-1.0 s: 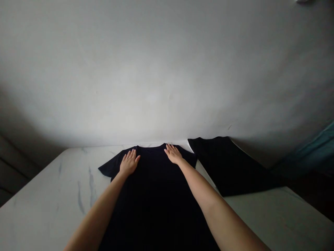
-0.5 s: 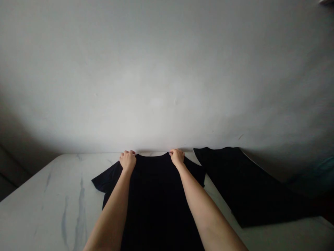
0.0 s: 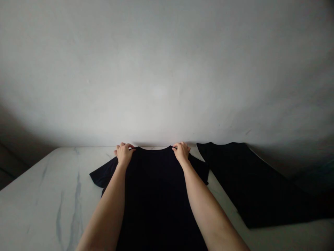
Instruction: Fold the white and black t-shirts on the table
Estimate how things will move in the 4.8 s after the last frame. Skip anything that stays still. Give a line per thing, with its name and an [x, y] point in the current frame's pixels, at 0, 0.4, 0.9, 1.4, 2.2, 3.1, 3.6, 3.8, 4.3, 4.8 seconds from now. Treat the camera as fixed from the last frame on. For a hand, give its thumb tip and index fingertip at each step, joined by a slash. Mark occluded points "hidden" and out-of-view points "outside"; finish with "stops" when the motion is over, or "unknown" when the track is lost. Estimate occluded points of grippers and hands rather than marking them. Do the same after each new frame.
dark navy short-sleeved t-shirt: [154, 198] [156, 199] [155, 200] [155, 201] [155, 210] [154, 228] [155, 235] [155, 237] outside outside
left hand: [134, 149]/[133, 148] [135, 148]/[134, 147] [136, 148]/[136, 149] [140, 155]/[136, 149] [148, 169]/[148, 158] [131, 204]/[128, 186] outside/[133, 219] outside/[119, 233] outside outside/[151, 225]
right hand: [174, 148]/[173, 147] [174, 147]/[174, 147] [175, 148]/[174, 149] [166, 155]/[173, 149] [160, 167]/[162, 158] [175, 193]/[181, 179] [162, 240]/[166, 207] outside/[189, 217] outside [177, 233]/[170, 213]

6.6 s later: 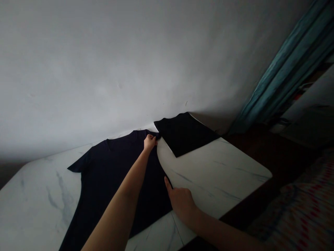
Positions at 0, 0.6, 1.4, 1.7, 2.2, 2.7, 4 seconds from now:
dark navy short-sleeved t-shirt: [122, 187] [124, 185] [132, 178] [132, 178] [132, 178] [135, 173] [134, 174]
left hand: [155, 137]/[154, 137] [131, 151]/[135, 146] [114, 182]/[112, 170] [108, 205]/[108, 185] [105, 213]/[110, 195] [82, 163]/[77, 164] [75, 163]/[78, 162]
right hand: [175, 194]/[165, 179] [140, 155]/[144, 146] [129, 157]/[133, 148] [96, 160]/[98, 154] [91, 153]/[96, 147] [94, 153]/[96, 147] [88, 158]/[87, 153]

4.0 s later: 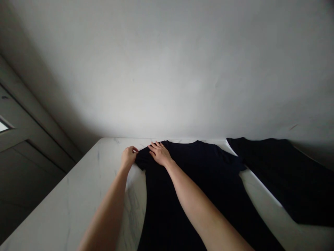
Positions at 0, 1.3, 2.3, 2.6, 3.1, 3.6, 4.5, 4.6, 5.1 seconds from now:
dark navy short-sleeved t-shirt: [194, 197] [195, 203] [202, 207] [203, 206] [196, 200] [196, 199] [201, 210] [200, 209] [205, 208]
left hand: [136, 152]/[138, 152] [137, 156]/[132, 154] [159, 193]/[163, 183] [170, 190]/[175, 182] [162, 143]/[164, 141] [164, 141]/[165, 141] [168, 195]/[166, 187] [166, 202]/[165, 190] [147, 239]/[150, 223]
right hand: [149, 152]/[148, 146] [147, 151]/[140, 147] [176, 149]/[172, 148] [183, 150]/[181, 149] [185, 153]/[181, 153] [187, 151]/[183, 151] [178, 156]/[184, 150] [176, 160]/[184, 152] [177, 176]/[171, 168]

